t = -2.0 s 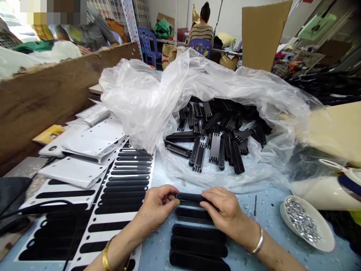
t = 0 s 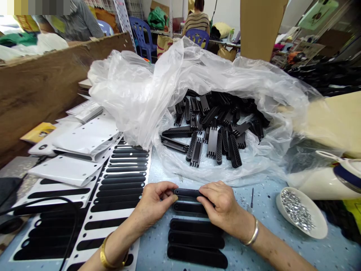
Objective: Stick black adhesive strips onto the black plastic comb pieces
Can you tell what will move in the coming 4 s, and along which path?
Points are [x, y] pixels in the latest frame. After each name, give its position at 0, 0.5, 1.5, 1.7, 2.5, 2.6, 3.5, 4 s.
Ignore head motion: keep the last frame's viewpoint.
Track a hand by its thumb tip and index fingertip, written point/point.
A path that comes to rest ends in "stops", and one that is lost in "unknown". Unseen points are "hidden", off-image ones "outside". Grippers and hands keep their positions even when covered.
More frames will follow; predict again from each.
black plastic comb piece: [196, 227] [196, 227] [196, 227] [196, 227] [196, 227] [196, 227] [196, 227] [197, 235]
black plastic comb piece: [196, 239] [196, 239] [196, 239] [196, 239] [196, 239] [196, 239] [196, 239] [199, 249]
black plastic comb piece: [197, 255] [197, 255] [197, 255] [197, 255] [197, 255] [197, 255] [197, 255] [200, 264]
left hand: [178, 195]/[180, 190] [179, 190]/[181, 191] [180, 189]/[182, 189] [181, 189]/[182, 190] [183, 188]/[182, 190] [184, 189]/[182, 186] [187, 189]/[180, 196] [185, 212]/[200, 199]
right hand: [201, 195]/[198, 198] [200, 195]/[197, 195] [201, 195]/[198, 196] [203, 196]/[198, 195] [220, 197]/[217, 191] [216, 199]/[214, 190] [196, 189]/[206, 198] [201, 198]/[196, 202]

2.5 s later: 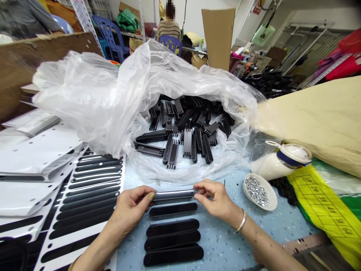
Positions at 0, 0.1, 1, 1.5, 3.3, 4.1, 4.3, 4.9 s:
black plastic comb piece: [173, 227] [173, 227] [173, 227] [174, 239] hidden hidden hidden hidden
black plastic comb piece: [173, 240] [173, 240] [173, 240] [176, 252] hidden hidden hidden hidden
black plastic comb piece: [174, 255] [174, 255] [174, 255] [177, 265] hidden hidden hidden hidden
left hand: [158, 193]/[158, 196] [159, 194]/[159, 192] [164, 194]/[157, 203] [162, 218]/[177, 202] unknown
right hand: [195, 195]/[192, 190] [192, 198]/[190, 190] [173, 192]/[184, 199] [178, 200]/[174, 205] outside [172, 174]/[175, 179] [157, 156]/[169, 154] [171, 158]/[175, 147]

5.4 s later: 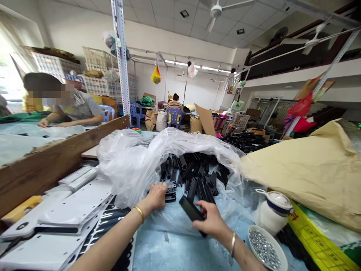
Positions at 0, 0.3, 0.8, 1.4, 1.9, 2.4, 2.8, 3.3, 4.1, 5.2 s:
black lattice-backed comb piece: hidden [187, 202] [186, 238] [185, 254] [186, 249] [186, 242] [187, 239] [187, 236] [186, 233] [181, 243]
black lattice-backed comb piece: hidden [185, 215] [184, 246] [184, 264] [185, 257] [184, 250] [169, 227] [188, 239] [185, 255] [181, 259]
black lattice-backed comb piece: [193, 210] [185, 260] [186, 260] outside stops
black lattice-backed comb piece: hidden [188, 267] outside outside stops
left hand: [169, 194]/[168, 188] [175, 221]/[186, 202] outside/[184, 236] [166, 261]/[174, 257] [170, 249]/[171, 241] [180, 259]/[183, 240] [181, 222]/[181, 219] [186, 256]/[191, 237] [183, 257]/[191, 261] [168, 247]/[174, 241]
right hand: [197, 224]/[195, 207] outside/[189, 251] [211, 247]/[203, 237] [203, 249]/[197, 247] [204, 244]/[201, 255] [201, 239]/[199, 245] [198, 245]/[200, 249] [200, 242]/[198, 243] [201, 242]/[200, 240] [199, 244]/[192, 232]

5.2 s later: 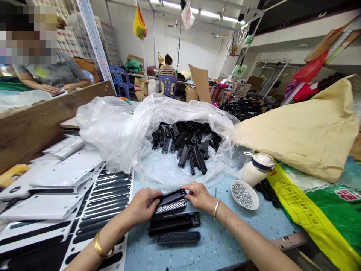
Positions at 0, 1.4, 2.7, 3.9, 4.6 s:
black lattice-backed comb piece: [174, 227] [174, 227] [171, 237] [167, 229] [173, 223]
black lattice-backed comb piece: [178, 238] [178, 238] [178, 238] [178, 238] [178, 252]
left hand: [158, 200]/[164, 196] [156, 226]/[160, 225] [152, 237]/[153, 220] [145, 239]/[152, 227] [156, 266]/[159, 251]
right hand: [187, 196]/[180, 189] [197, 228]/[199, 220] [186, 225]/[186, 228] [185, 227]/[181, 228] [195, 261]/[193, 238]

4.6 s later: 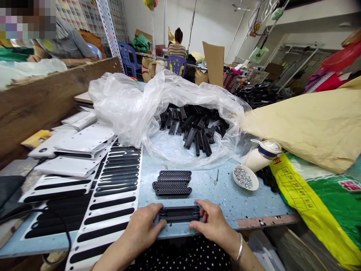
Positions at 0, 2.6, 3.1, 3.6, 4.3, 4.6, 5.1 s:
black lattice-backed comb piece: [179, 214] hidden hidden [177, 206] stops
right hand: [193, 222]/[193, 206] [237, 176]/[235, 169] unknown

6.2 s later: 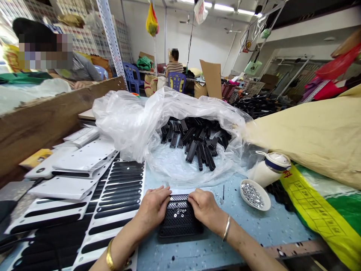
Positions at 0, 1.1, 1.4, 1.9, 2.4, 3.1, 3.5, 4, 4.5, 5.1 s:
left hand: [167, 197]/[174, 195] [158, 206]/[171, 200] [150, 208]/[166, 200] [161, 209]/[176, 204] [168, 205]/[171, 209] [156, 219]/[172, 206] [151, 220]/[168, 206] [151, 221]/[165, 206] [154, 218]/[164, 208] [162, 230]/[180, 211]
right hand: [191, 198]/[188, 203] [204, 202]/[195, 198] [203, 203]/[195, 199] [186, 203]/[182, 207] [188, 203]/[183, 206] [197, 214]/[186, 204] [207, 211]/[196, 205] [204, 211]/[195, 210] [206, 215]/[195, 208] [195, 219]/[183, 212]

